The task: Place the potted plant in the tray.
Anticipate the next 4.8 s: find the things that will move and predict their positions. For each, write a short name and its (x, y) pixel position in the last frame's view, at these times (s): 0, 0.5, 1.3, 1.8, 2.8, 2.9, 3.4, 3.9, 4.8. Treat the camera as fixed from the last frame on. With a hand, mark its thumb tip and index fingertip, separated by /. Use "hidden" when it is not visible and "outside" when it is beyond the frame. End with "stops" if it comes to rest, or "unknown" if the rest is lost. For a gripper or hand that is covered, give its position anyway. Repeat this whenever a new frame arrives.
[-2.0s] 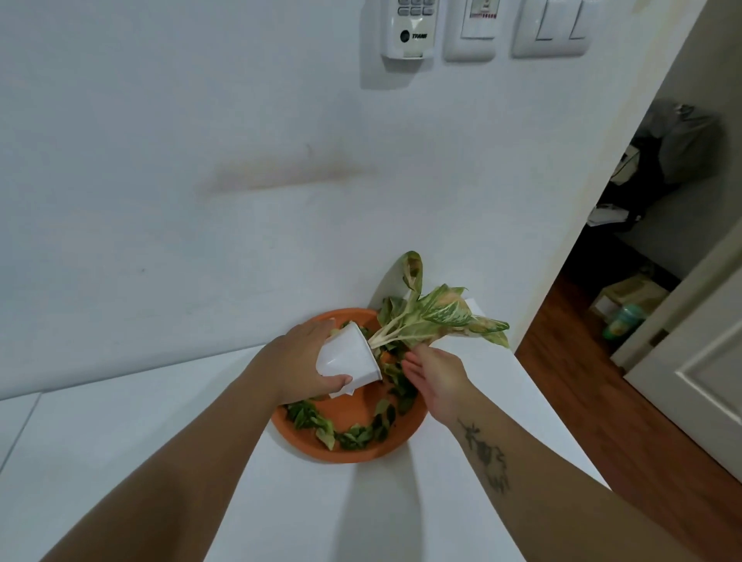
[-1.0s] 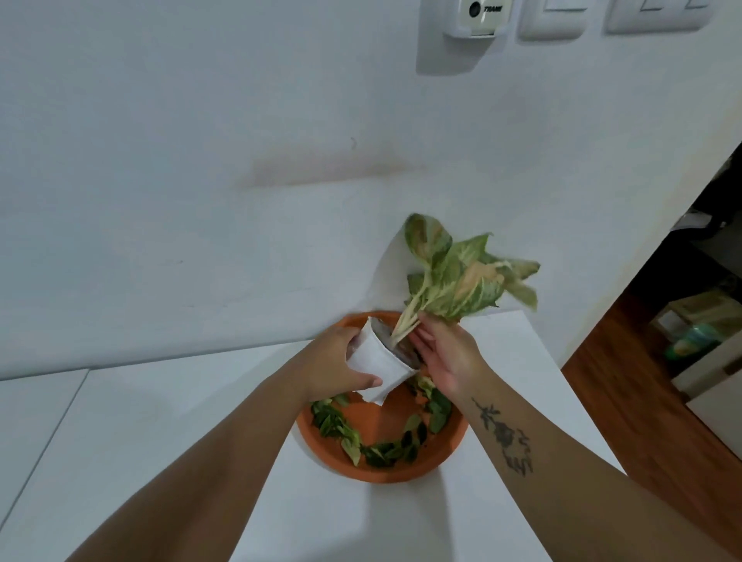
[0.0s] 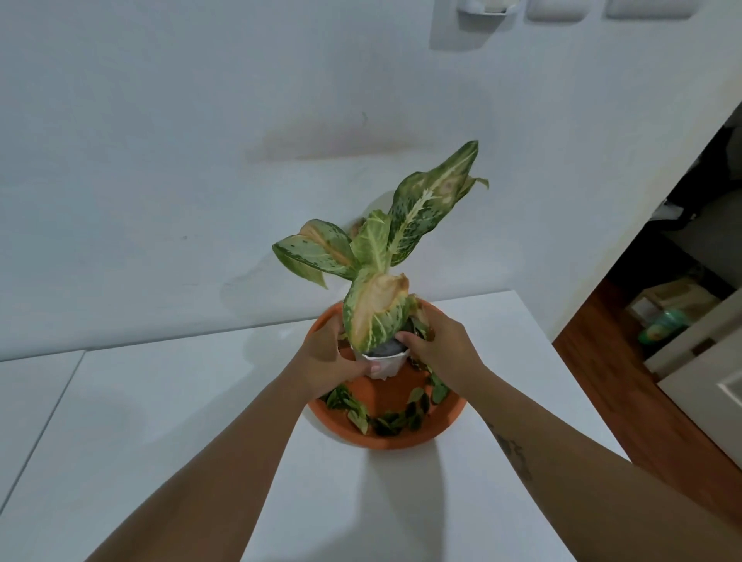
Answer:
bunch of withered leaves: (347, 404) (347, 404) (358, 389) (361, 398) (365, 406) (362, 400) (361, 381) (373, 389) (357, 388)
bunch of withered leaves: (434, 385) (434, 385) (422, 397) (414, 394) (404, 404) (405, 397) (422, 383) (441, 377) (423, 375)
left hand: (381, 368)/(367, 326) (377, 372)/(358, 316) (373, 395)/(357, 356) (378, 421)/(364, 372) (362, 413)/(370, 406) (362, 409)/(366, 405) (368, 385)/(365, 384) (377, 386)/(373, 382) (364, 376)/(366, 365)
right hand: (397, 333)/(400, 303) (432, 327)/(423, 317) (417, 384)/(417, 350) (410, 414)/(407, 365) (406, 406)/(396, 400) (406, 402)/(399, 399) (409, 375)/(407, 375) (425, 368)/(423, 364) (410, 361)/(401, 352)

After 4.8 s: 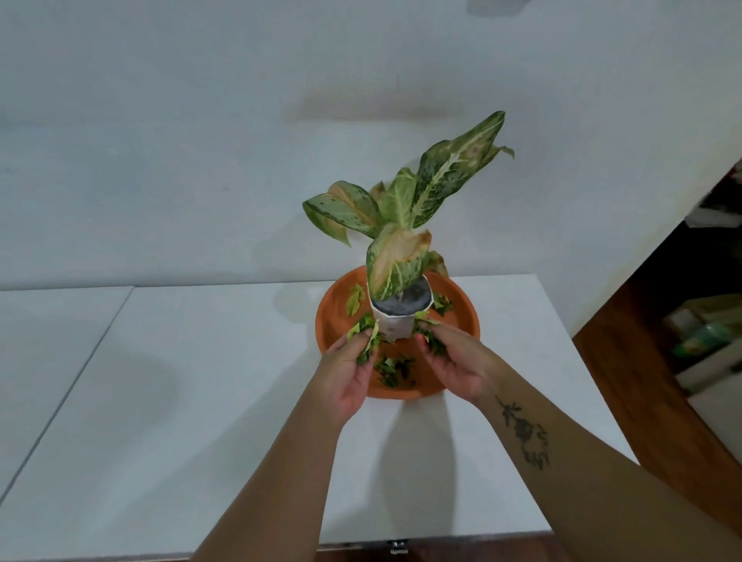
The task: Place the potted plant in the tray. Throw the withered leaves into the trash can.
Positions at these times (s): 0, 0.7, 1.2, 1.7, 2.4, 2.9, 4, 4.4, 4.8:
bunch of withered leaves: (365, 336) (457, 339) (659, 349) (656, 353) (619, 345) (559, 403) (560, 425) (560, 425) hidden
bunch of withered leaves: (429, 334) (510, 330) (706, 347) (712, 353) (659, 350) (587, 405) (554, 427) (554, 427) hidden
left hand: (374, 330)/(377, 321) (462, 331)/(462, 324) (655, 346)/(647, 334) (656, 352)/(643, 346) (611, 347)/(611, 338) (556, 405)/(558, 398) (541, 420)/(534, 424) (597, 388)/(586, 393) (648, 326)/(638, 332)
right hand: (418, 321)/(411, 314) (504, 322)/(497, 320) (703, 336)/(694, 333) (708, 344)/(705, 341) (653, 344)/(650, 341) (580, 406)/(580, 400) (569, 411)/(557, 423) (628, 374)/(609, 389) (685, 317)/(658, 329)

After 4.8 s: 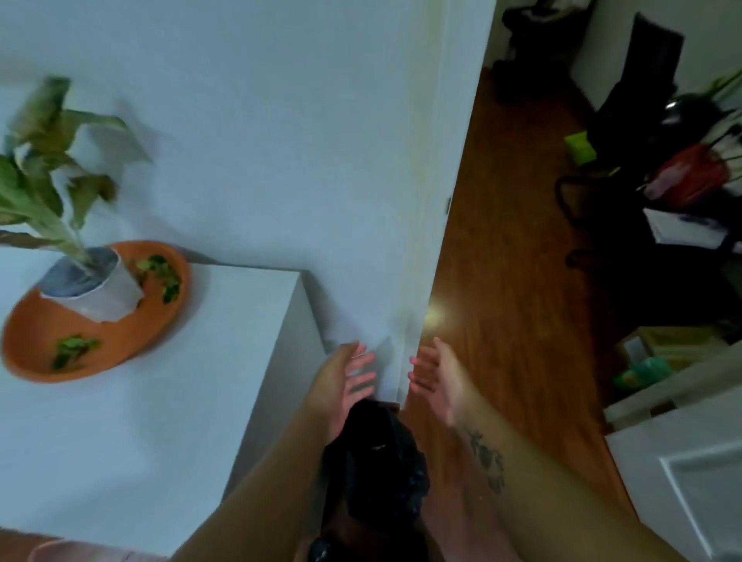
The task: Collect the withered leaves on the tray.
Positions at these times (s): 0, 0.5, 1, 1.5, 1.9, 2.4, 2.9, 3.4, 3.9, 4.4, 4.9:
small clump of withered leaves: (73, 350) (73, 350) (89, 348) (104, 347) (96, 365) (90, 361) (106, 356) (121, 350) (136, 345) (144, 342) (148, 318)
small clump of withered leaves: (170, 289) (170, 289) (170, 289) (163, 279) (142, 332) (90, 356) (106, 350) (122, 345) (137, 340) (147, 336) (156, 304)
left hand: (356, 345)/(370, 350) (206, 290)/(240, 295) (6, 292)/(52, 299) (88, 352)/(92, 322) (79, 364)/(97, 369) (36, 329)/(70, 321) (26, 326)/(69, 315) (18, 328)/(69, 313) (22, 329)/(70, 315) (21, 328)/(68, 315) (59, 340)/(79, 324)
right hand: (432, 341)/(413, 350) (313, 271)/(293, 282) (127, 257)/(122, 265) (137, 308)/(144, 276) (113, 335)/(116, 329) (66, 349)/(77, 333) (64, 372)/(85, 357) (82, 374)/(95, 349) (103, 358)/(104, 330) (127, 344)/(121, 344) (132, 312)/(128, 306)

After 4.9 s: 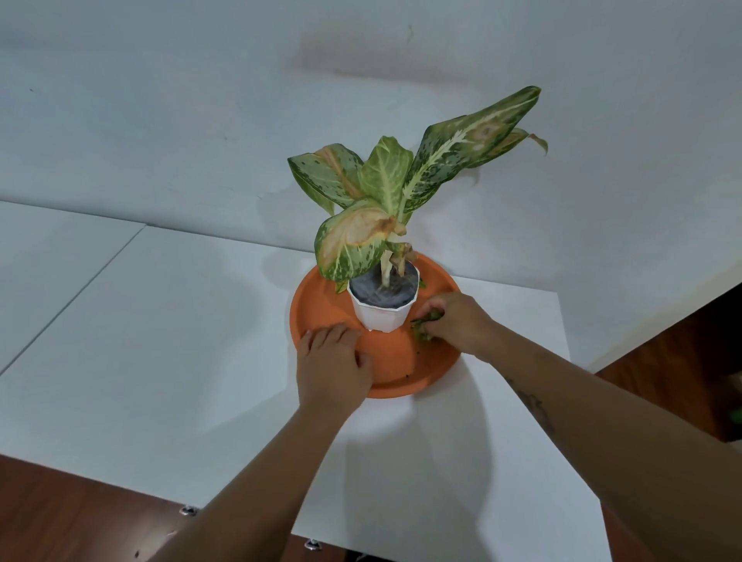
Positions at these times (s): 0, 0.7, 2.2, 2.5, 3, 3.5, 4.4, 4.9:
small clump of withered leaves: (421, 331) (402, 348) (388, 362) (392, 350) (373, 352) (371, 354) (346, 317) (350, 313)
small clump of withered leaves: (430, 317) (418, 341) (414, 351) (409, 354) (410, 345) (406, 352) (411, 314) (437, 309)
left hand: (362, 351)/(360, 333) (405, 367)/(399, 330) (397, 370)/(397, 354) (387, 349)/(392, 347) (377, 364)/(376, 335) (366, 354)/(374, 346) (350, 319)/(353, 309) (359, 318)/(364, 306)
right hand: (424, 326)/(416, 319) (421, 352)/(399, 333) (412, 360)/(404, 360) (409, 349)/(403, 349) (409, 368)/(390, 331) (400, 353)/(396, 354) (412, 313)/(409, 306) (439, 309)/(431, 304)

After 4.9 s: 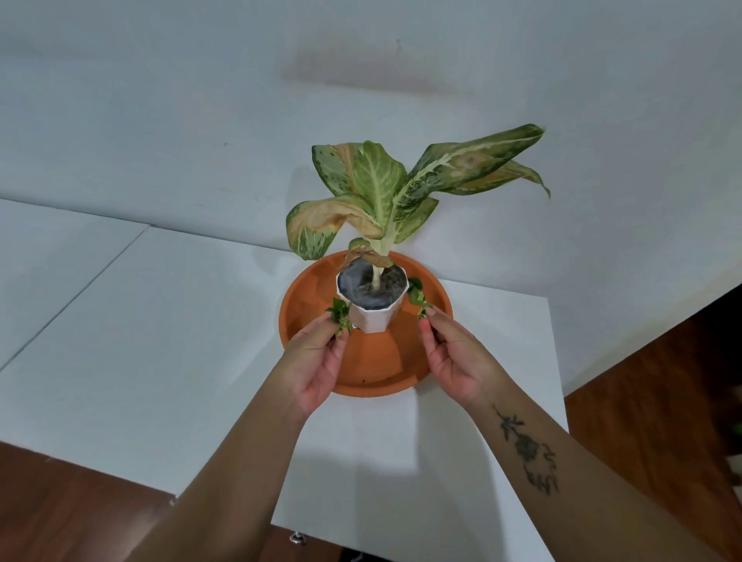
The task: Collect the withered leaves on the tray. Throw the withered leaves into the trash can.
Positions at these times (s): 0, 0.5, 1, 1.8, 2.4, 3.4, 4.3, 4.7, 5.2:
round orange tray: (366, 323) (366, 323) (366, 323) (366, 323) (366, 323) (366, 323) (366, 323) (367, 323) (351, 321)
small clump of withered leaves: (340, 313) (497, 345) (681, 393) (558, 471) (540, 479) hidden hidden hidden hidden
small clump of withered leaves: (424, 311) (577, 335) outside (580, 477) (544, 476) hidden hidden hidden hidden
left hand: (348, 317)/(353, 306) (502, 348)/(512, 341) (685, 396)/(697, 392) (563, 477)/(565, 474) (526, 469)/(520, 473) (669, 352)/(670, 351) (420, 363)/(412, 357) (428, 382)/(408, 382) (345, 396)/(345, 384)
right hand: (426, 311)/(419, 306) (589, 338)/(578, 333) outside (581, 480)/(577, 477) (568, 478)/(556, 480) (715, 357)/(710, 351) (457, 301)/(452, 296) (442, 294)/(431, 286) (423, 319)/(418, 321)

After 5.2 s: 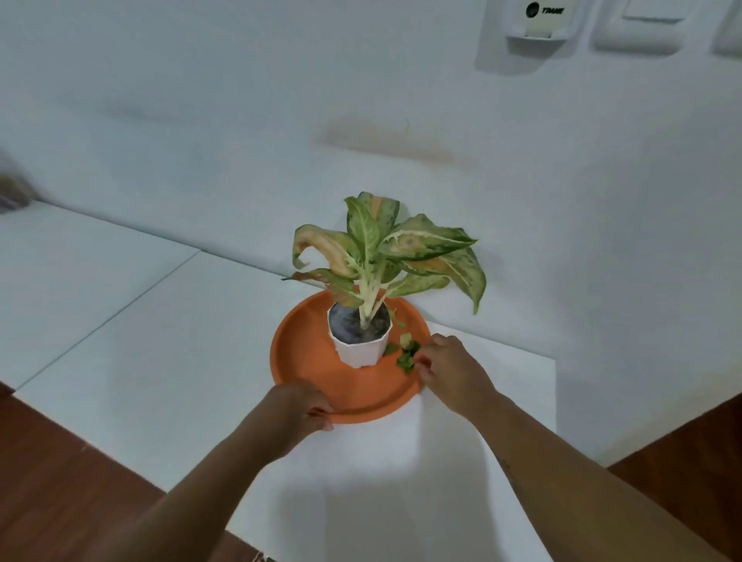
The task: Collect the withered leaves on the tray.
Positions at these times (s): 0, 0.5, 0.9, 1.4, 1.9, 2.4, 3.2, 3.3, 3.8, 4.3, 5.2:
green and yellow leaf scraps: (406, 352) (406, 352) (406, 352) (406, 352) (406, 352) (406, 352) (406, 352) (406, 352) (406, 352) (366, 413) (370, 412)
left hand: (331, 426)/(334, 415) (351, 416)/(351, 406) (316, 420)/(308, 383) (348, 359)/(341, 309) (374, 360)/(346, 299) (373, 348)/(345, 296) (359, 384)/(328, 361) (356, 393)/(335, 378) (331, 410)/(322, 378) (374, 429)/(358, 383) (362, 425)/(369, 387)
right hand: (419, 363)/(415, 365) (406, 378)/(400, 369) (397, 411)/(390, 399) (403, 419)/(397, 384) (408, 419)/(399, 384) (406, 417)/(398, 382) (415, 393)/(412, 359) (417, 388)/(410, 357) (397, 418)/(396, 402) (384, 401)/(387, 380) (382, 418)/(372, 400)

